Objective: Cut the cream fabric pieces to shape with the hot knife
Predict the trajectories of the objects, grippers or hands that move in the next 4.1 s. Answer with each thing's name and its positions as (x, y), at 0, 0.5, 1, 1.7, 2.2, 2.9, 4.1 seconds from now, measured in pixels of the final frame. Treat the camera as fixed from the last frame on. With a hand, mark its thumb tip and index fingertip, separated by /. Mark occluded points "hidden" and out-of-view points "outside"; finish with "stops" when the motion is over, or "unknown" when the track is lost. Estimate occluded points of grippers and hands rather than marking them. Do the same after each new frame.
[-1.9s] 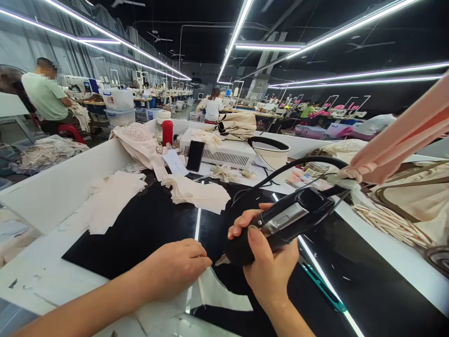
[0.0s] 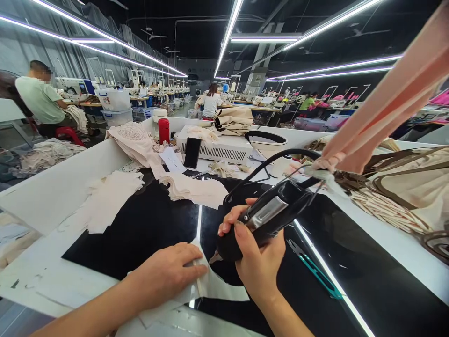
black hot knife: (265, 217) (271, 223) (328, 257) (323, 251) (291, 238) (270, 226) (330, 185)
cream fabric piece: (193, 292) (193, 291) (171, 266) (171, 265) (167, 266) (165, 267) (201, 248)
left hand: (195, 273)/(204, 276) (193, 273)/(203, 275) (210, 291)/(218, 291) (207, 293)/(216, 292) (208, 292)/(218, 294) (210, 291)/(220, 292) (209, 241)/(202, 231)
right hand: (232, 221)/(247, 211) (240, 228)/(253, 216) (271, 256)/(287, 238) (267, 250)/(282, 233) (245, 239)/(264, 226) (235, 228)/(251, 217) (212, 229)/(207, 237)

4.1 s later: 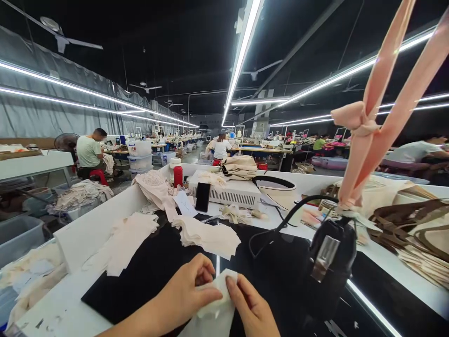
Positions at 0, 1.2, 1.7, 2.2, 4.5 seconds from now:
cream fabric piece: (213, 311) (207, 229) (207, 231) (208, 236) (206, 236)
left hand: (221, 301)/(213, 288) (196, 214)/(193, 214) unknown
right hand: (223, 284)/(219, 297) (219, 226)/(219, 226) (220, 227)/(222, 225) (227, 229)/(229, 220) (185, 270)/(181, 277)

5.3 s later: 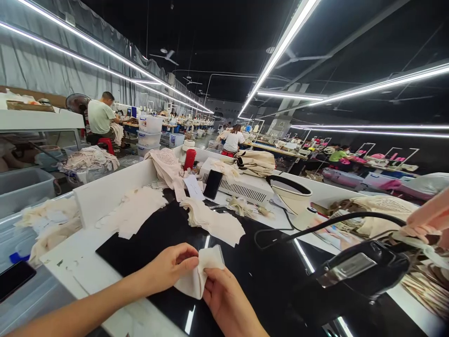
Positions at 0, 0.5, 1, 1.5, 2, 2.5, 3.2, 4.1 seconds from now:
cream fabric piece: (200, 271) (192, 284) (191, 305) (191, 291) (188, 296) (185, 299) (182, 306) (198, 280)
left hand: (199, 266)/(197, 265) (202, 272)/(193, 276) (199, 284)/(193, 291) (195, 258)/(184, 269) (199, 272)/(190, 281) (200, 279)/(195, 289) (197, 276)/(188, 286) outside/(214, 312)
right hand: (202, 272)/(206, 271) (209, 278)/(205, 271) (220, 270)/(212, 258) (195, 304)/(187, 288) (187, 306)/(185, 320) (181, 323)/(188, 334) outside (229, 272)/(211, 259)

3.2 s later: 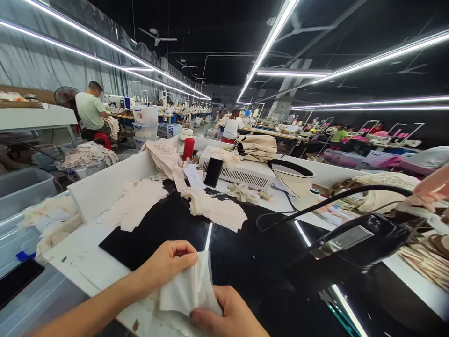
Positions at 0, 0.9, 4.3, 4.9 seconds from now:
cream fabric piece: (189, 288) (203, 264) (186, 274) (179, 264)
left hand: (202, 263)/(193, 272) (225, 320)/(219, 293) unknown
right hand: (192, 324)/(204, 330) (233, 256)/(215, 244) unknown

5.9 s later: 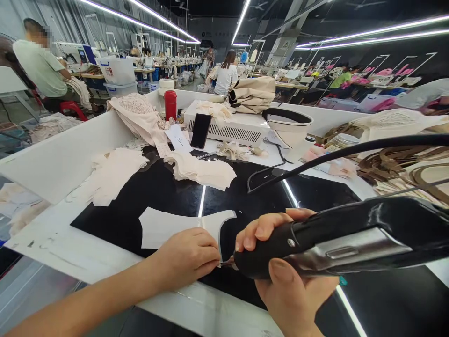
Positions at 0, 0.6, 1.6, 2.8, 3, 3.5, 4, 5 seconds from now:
black hot knife: (344, 243) (344, 244) (342, 242) (326, 237) (336, 239) (326, 238) (344, 203) (333, 213)
cream fabric piece: (181, 225) (181, 223) (180, 223) (179, 223) (180, 222) (180, 221) (161, 232) (150, 232)
left hand: (219, 265)/(219, 270) (217, 256)/(218, 263) (212, 272)/(217, 267) (210, 272)/(217, 268) (210, 272)/(217, 268) (208, 269)/(216, 260) (208, 287)/(216, 283) (221, 262)/(228, 255)
right hand: (271, 256)/(291, 219) (266, 255)/(288, 221) (267, 251)/(283, 219) (260, 241)/(278, 217) (268, 245)/(284, 218) (261, 247)/(282, 212) (275, 206)/(303, 199) (271, 217)/(299, 204)

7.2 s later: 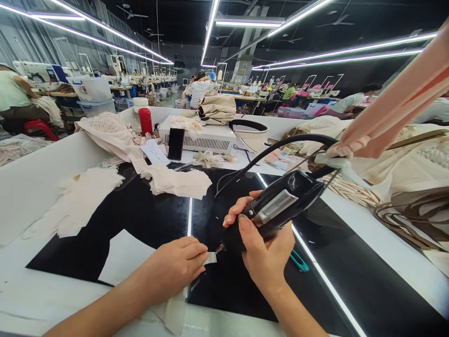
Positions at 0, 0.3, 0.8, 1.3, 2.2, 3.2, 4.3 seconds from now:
black hot knife: (274, 209) (286, 216) (289, 221) (290, 223) (265, 213) (276, 223) (303, 245)
left hand: (206, 269)/(209, 261) (207, 269)/(208, 264) (200, 271)/(207, 268) (190, 272)/(199, 275) (194, 274)/(202, 276) (193, 272)/(202, 273) (168, 281)/(195, 268)
right hand: (236, 217)/(250, 203) (243, 222)/(258, 206) (245, 228)/(261, 212) (247, 230)/(262, 213) (228, 221)/(242, 206) (234, 230)/(246, 213) (246, 244)/(267, 227)

